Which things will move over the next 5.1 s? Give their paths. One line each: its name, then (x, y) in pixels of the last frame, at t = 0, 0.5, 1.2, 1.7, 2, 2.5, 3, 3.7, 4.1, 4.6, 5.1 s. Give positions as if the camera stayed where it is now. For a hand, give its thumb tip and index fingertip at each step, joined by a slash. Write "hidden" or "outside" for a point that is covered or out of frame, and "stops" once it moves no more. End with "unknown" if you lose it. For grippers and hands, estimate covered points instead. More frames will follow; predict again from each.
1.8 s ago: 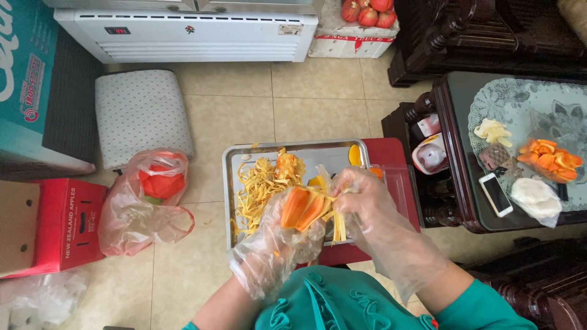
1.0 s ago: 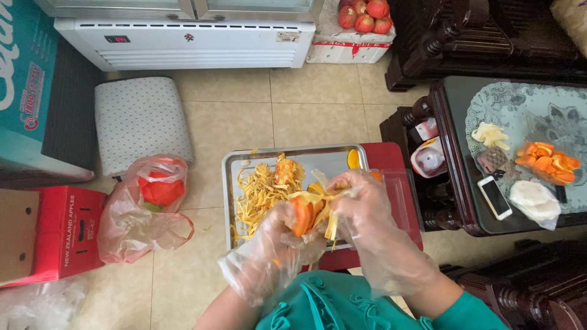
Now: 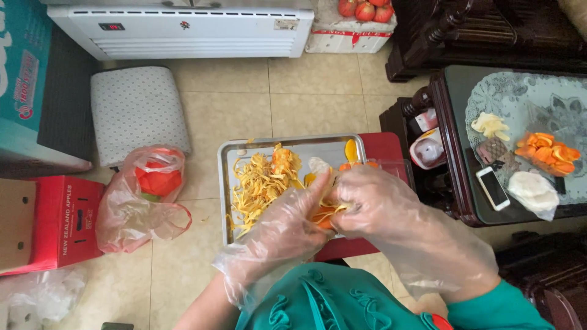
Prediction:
orange jackfruit piece: (323, 216) (321, 208) (318, 203) (279, 195) (259, 196) (236, 193) (271, 194) (289, 196) (316, 197) (383, 214) hidden
bunch of pale yellow jackfruit fibers: (334, 194) (350, 185) (342, 194) (312, 188) hidden hidden hidden hidden hidden hidden hidden
left hand: (313, 234)/(326, 172) (324, 220)/(311, 164) (311, 211)/(295, 173) (288, 203)/(281, 169) (247, 195)/(275, 183) (227, 187)/(245, 177) (265, 185)/(277, 182) (288, 189)/(296, 187) (325, 190)/(342, 185) (319, 184)/(290, 172) (293, 201)/(267, 185)
right hand: (335, 209)/(331, 207) (348, 190)/(345, 180) (344, 187)/(342, 183) (315, 199)/(319, 177) (296, 197)/(290, 201) (292, 198)/(294, 192) (290, 229)/(284, 223) (320, 214)/(329, 184) (310, 216)/(338, 182) (382, 224)/(402, 179) (372, 181)/(365, 175)

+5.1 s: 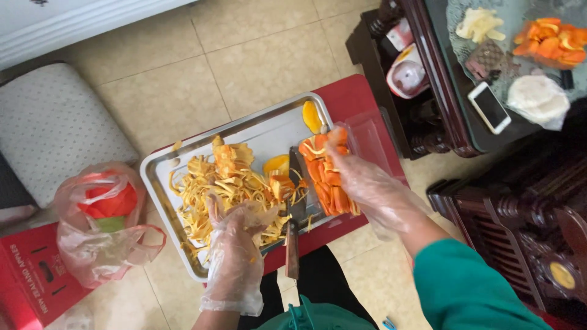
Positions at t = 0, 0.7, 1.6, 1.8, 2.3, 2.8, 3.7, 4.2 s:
orange jackfruit piece: (281, 185) (281, 185) (278, 179) (278, 193) (225, 242) (222, 253) (275, 316) (260, 255)
left hand: (240, 214)/(209, 195) (232, 220)/(200, 202) (197, 243)/(186, 222) (222, 246)/(236, 226) (197, 265)/(221, 206) (242, 265)/(229, 240) outside/(299, 261) (265, 311)/(256, 241)
right hand: (332, 160)/(325, 148) (345, 148)/(342, 137) (282, 191)/(271, 185) (276, 208)/(275, 180) (254, 250)/(257, 216) (257, 277)/(244, 270) (371, 229)/(353, 198) (294, 248)/(297, 235)

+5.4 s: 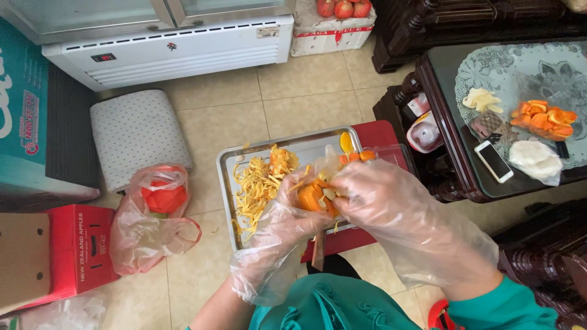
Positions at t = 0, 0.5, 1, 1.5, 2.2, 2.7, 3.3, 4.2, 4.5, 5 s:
orange jackfruit piece: (316, 197) (310, 203) (298, 190) (301, 190) (297, 182) (300, 188) (301, 185) (299, 190) (301, 200) (296, 191)
left hand: (333, 221)/(318, 174) (314, 215)/(305, 166) (285, 150)/(310, 163) (304, 214)/(290, 158) (298, 203)/(293, 152) (305, 216)/(290, 160) (305, 200)/(301, 153) (310, 205)/(310, 165) (298, 216)/(301, 167) (307, 211)/(308, 178)
right hand: (334, 195)/(326, 186) (327, 175)/(333, 166) (319, 191)/(315, 187) (318, 184)/(315, 187) (323, 171)/(314, 177) (310, 190)/(315, 181) (310, 189)/(313, 179) (315, 178)/(300, 180) (313, 191)/(302, 180) (310, 190)/(308, 189)

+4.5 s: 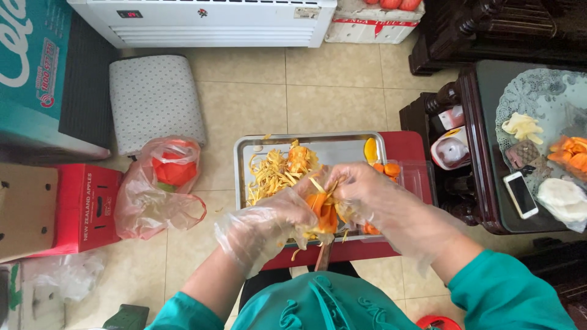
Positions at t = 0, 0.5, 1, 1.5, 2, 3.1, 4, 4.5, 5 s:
orange jackfruit piece: (323, 210) (319, 199) (309, 192) (298, 185) (303, 179) (303, 175) (307, 180) (299, 180) (275, 175)
left hand: (321, 230)/(328, 174) (331, 226)/(334, 187) (307, 198)/(314, 166) (294, 170)/(301, 162) (297, 171)/(312, 174) (296, 168)/(313, 166) (298, 162)/(316, 166) (300, 180)/(300, 164) (265, 173)/(262, 158)
right hand: (337, 202)/(326, 187) (333, 200)/(331, 198) (347, 177)/(340, 170) (332, 181)/(329, 170) (324, 188)/(324, 179) (314, 178)/(324, 175) (316, 177)/(325, 178) (340, 188)/(340, 180) (328, 210)/(321, 201)

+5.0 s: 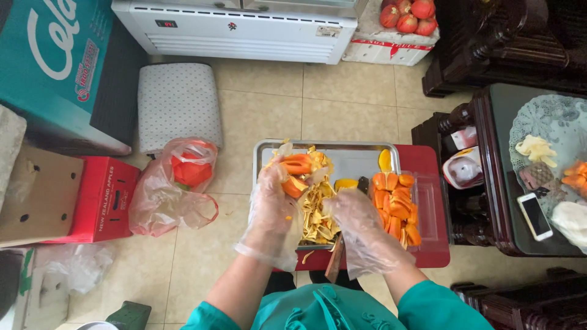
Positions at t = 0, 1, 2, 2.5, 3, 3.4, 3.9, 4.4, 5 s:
orange jackfruit piece: (295, 174) (272, 224) (282, 197) (312, 194) (369, 220) (412, 252) (430, 212) (427, 194) (399, 193)
left hand: (287, 172)/(284, 158) (272, 218)/(275, 210) (274, 180)/(278, 183) (294, 189)/(307, 179) (369, 227)/(381, 221) (381, 196)/(392, 197) (362, 195)/(347, 187) (400, 212)/(371, 193) (404, 207)/(395, 204)
right hand: (342, 216)/(335, 207) (316, 215)/(319, 206) (326, 212)/(331, 199) (314, 206)/(323, 165) (358, 228)/(374, 202) (419, 262)/(418, 233) (438, 218)/(435, 204) (437, 187)/(424, 182) (399, 192)/(402, 185)

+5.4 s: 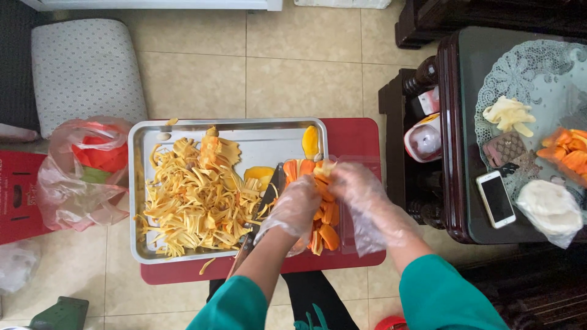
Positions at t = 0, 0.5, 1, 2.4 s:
left hand: (321, 198)/(317, 193) (244, 212)/(235, 194) (235, 222)/(232, 208) (172, 261)/(175, 247)
right hand: (323, 187)/(325, 176) (328, 173)/(330, 166) (326, 186)/(326, 170) (290, 209)/(292, 172)

